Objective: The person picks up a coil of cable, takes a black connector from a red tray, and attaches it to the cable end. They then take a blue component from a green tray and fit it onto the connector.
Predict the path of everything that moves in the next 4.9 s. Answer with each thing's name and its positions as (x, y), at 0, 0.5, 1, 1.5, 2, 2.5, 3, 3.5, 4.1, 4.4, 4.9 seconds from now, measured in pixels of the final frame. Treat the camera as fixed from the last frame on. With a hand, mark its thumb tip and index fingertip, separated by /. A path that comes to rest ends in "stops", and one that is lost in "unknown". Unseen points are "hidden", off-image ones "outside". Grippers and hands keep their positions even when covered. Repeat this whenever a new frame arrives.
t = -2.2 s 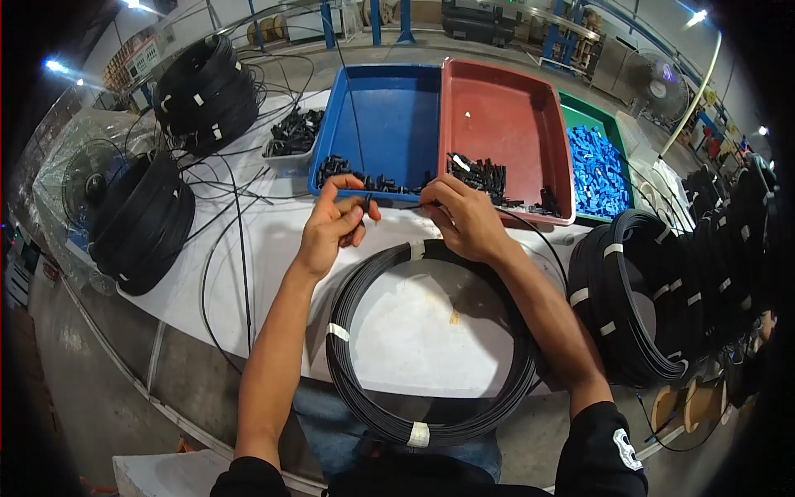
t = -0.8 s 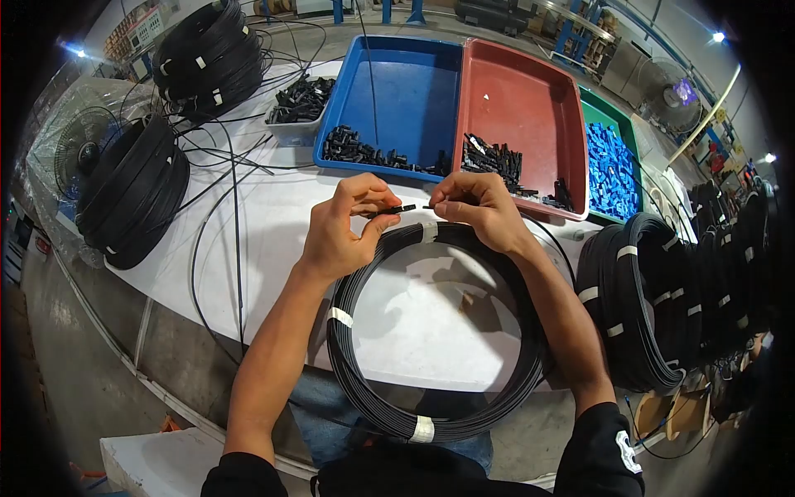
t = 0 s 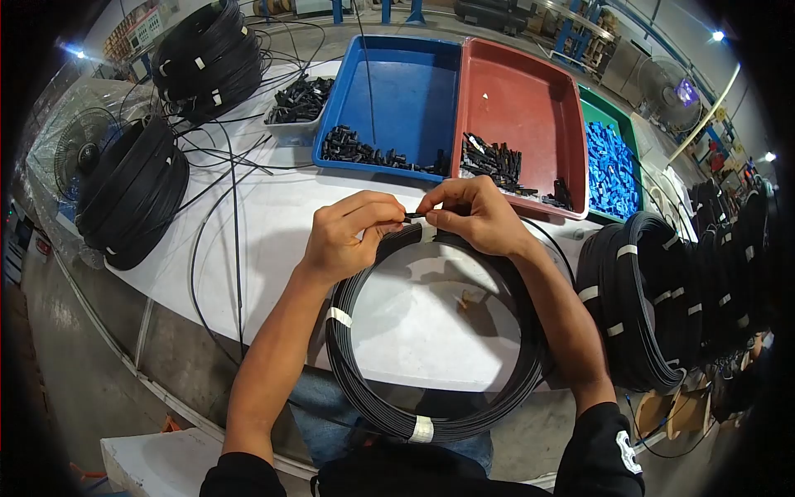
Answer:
small black connector: (397, 220) (389, 213) (384, 210) (374, 205) (389, 214) (388, 215) (392, 222) (391, 220) (398, 223) (404, 224) (395, 209)
left hand: (394, 220)/(400, 215) (398, 220)/(399, 193) (397, 216)/(357, 194) (389, 211)/(349, 188) (403, 214)/(356, 194) (404, 216)/(359, 196) (407, 223)/(360, 201) (405, 223)/(360, 204) (412, 218)/(358, 196) (407, 221)/(360, 198) (401, 214)/(355, 186)
right hand: (431, 218)/(423, 213) (427, 214)/(421, 207) (425, 217)/(417, 205) (435, 207)/(430, 193) (433, 214)/(432, 209) (434, 217)/(431, 218) (440, 218)/(443, 219) (440, 213)/(435, 211) (442, 207)/(434, 212) (439, 215)/(426, 216) (436, 204)/(429, 199)

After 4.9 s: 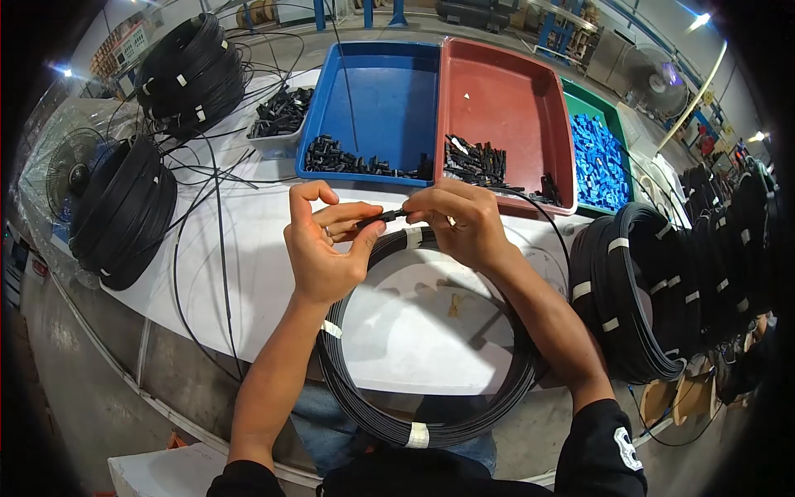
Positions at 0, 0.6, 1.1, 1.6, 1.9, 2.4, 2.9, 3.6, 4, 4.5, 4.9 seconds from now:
small black connector: (376, 219) (378, 232) (386, 236) (384, 232) (386, 236) (383, 239) (392, 241) stops
left hand: (383, 223)/(335, 199) (368, 239)/(362, 219) (367, 248)/(363, 228) (370, 245)/(373, 246) (382, 250)/(380, 251) (374, 253)/(370, 248) (383, 259)/(371, 256) (387, 259)/(374, 259) (374, 253)/(365, 261) (388, 257)/(374, 256) (382, 260)/(373, 268)
right hand: (418, 210)/(410, 206) (418, 223)/(408, 223) (414, 226)/(404, 224) (417, 231)/(408, 228) (412, 232)/(410, 226) (410, 230)/(404, 225) (417, 234)/(409, 230) (414, 238)/(408, 232) (404, 236)/(397, 224) (403, 247)/(403, 236) (412, 236)/(402, 231)

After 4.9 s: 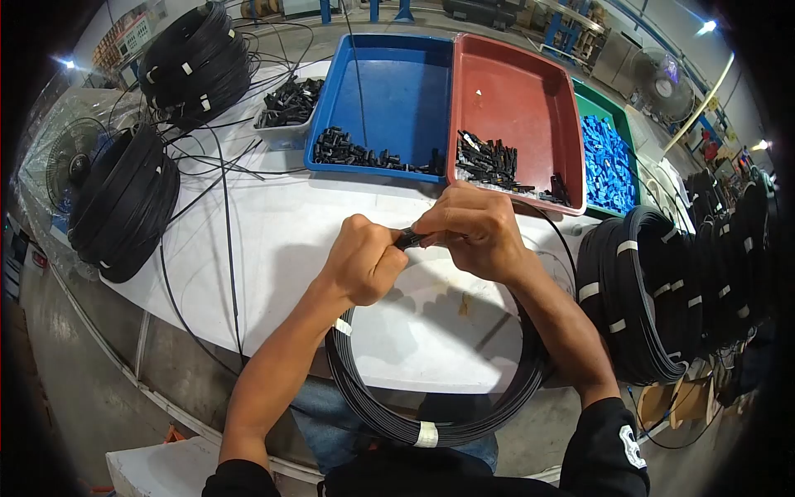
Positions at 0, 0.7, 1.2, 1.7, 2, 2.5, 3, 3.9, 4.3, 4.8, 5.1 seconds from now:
small black connector: (404, 237) (403, 234) (403, 239) (400, 238) (399, 241) (397, 240) (348, 170) hidden hidden hidden hidden
small black connector: hidden hidden hidden hidden hidden hidden hidden hidden (524, 159) (492, 139) (434, 159)
left hand: (396, 256)/(386, 264) (388, 254)/(379, 253) (388, 256)/(381, 249) (391, 256)/(381, 259) (390, 260)/(382, 260) (382, 254)/(376, 258) (354, 177)/(359, 196) (510, 154)/(529, 155) (513, 160)/(534, 163) (492, 157)/(494, 113) (434, 177)/(428, 137)

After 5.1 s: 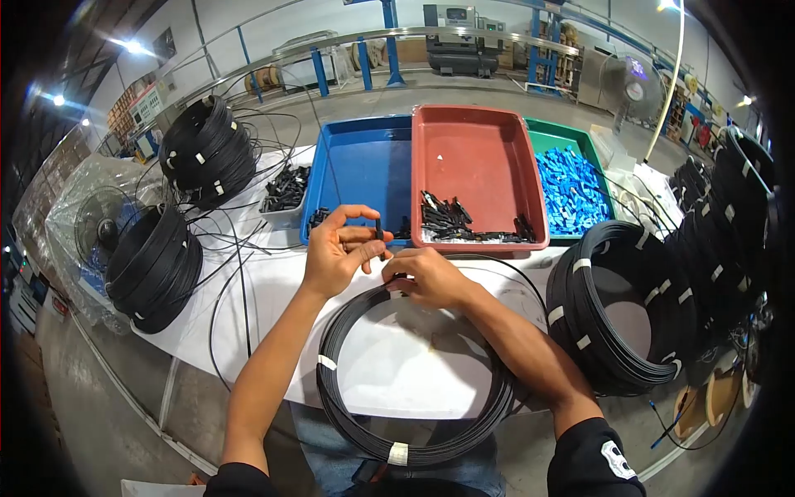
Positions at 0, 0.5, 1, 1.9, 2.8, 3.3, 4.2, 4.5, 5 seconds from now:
coil of black cable with white tape: (415, 372) (405, 369) (400, 366) (401, 367) (402, 367) (402, 368) (397, 363) stops
small black connector: (379, 229) (358, 258) (365, 263) (369, 279) (358, 279) (358, 280) (350, 280) (356, 281) (361, 281)
left hand: (380, 243)/(372, 212) (355, 269)/(344, 247) (357, 276)/(356, 262) (359, 287)/(364, 278) (366, 282)/(370, 272) (367, 282)/(369, 271) (363, 279)/(362, 267) (365, 281)/(365, 270) (357, 279)/(366, 276)
right hand: (396, 288)/(388, 279) (400, 266)/(393, 257) (391, 265)/(390, 257) (389, 277)/(384, 270) (389, 275)/(385, 272) (387, 277)/(381, 271) (386, 272)/(375, 262) (389, 266)/(385, 265) (393, 276)/(380, 277)

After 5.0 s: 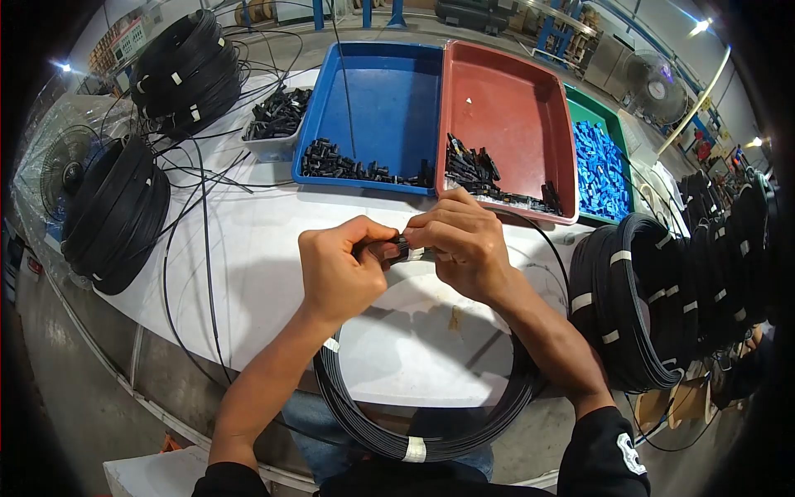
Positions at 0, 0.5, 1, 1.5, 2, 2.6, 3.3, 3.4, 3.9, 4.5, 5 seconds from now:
small black connector: (384, 241) (390, 232) (383, 229) (383, 220) hidden hidden (391, 226) (395, 227) (383, 221) (397, 235) (391, 224)
left hand: (375, 236)/(389, 234) (382, 231)/(388, 223) (379, 232)/(381, 229) (366, 217)/(373, 218) (384, 241)/(397, 239) (369, 239)/(383, 236) (378, 227)/(384, 226) (366, 222)/(382, 228) (366, 216)/(377, 219) (374, 241)/(381, 245) (371, 224)/(383, 229)
right hand: (426, 238)/(415, 239) (413, 239)/(409, 229) (416, 228)/(412, 219) (406, 235)/(408, 219) (409, 235)/(407, 230) (421, 231)/(412, 224) (426, 223)/(418, 216) (430, 228)/(414, 224) (419, 219)/(415, 206) (425, 234)/(417, 226) (415, 227)/(412, 217)

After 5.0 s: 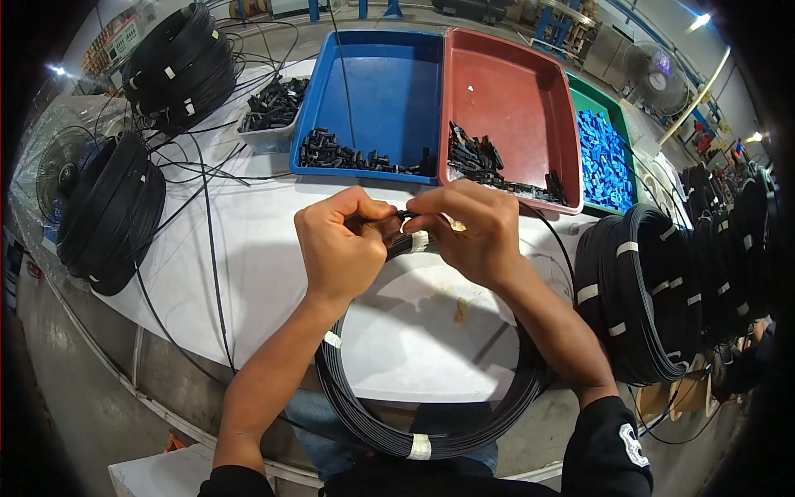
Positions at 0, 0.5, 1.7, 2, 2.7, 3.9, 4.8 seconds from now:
coil of black cable with white tape: (430, 344) (430, 348) (444, 344) (443, 345) (445, 344) (448, 351) (459, 350)
left hand: (373, 215)/(386, 220) (369, 211)/(381, 218) (388, 214)/(391, 219) (374, 221)/(390, 218) (380, 218)/(389, 217) (398, 143)/(400, 144) (525, 187)/(527, 187)
right hand: (419, 218)/(417, 207) (407, 221)/(411, 202) (429, 215)/(422, 206) (433, 218)/(421, 208) (431, 229)/(428, 219) (423, 236)/(408, 223) (421, 220)/(405, 202)

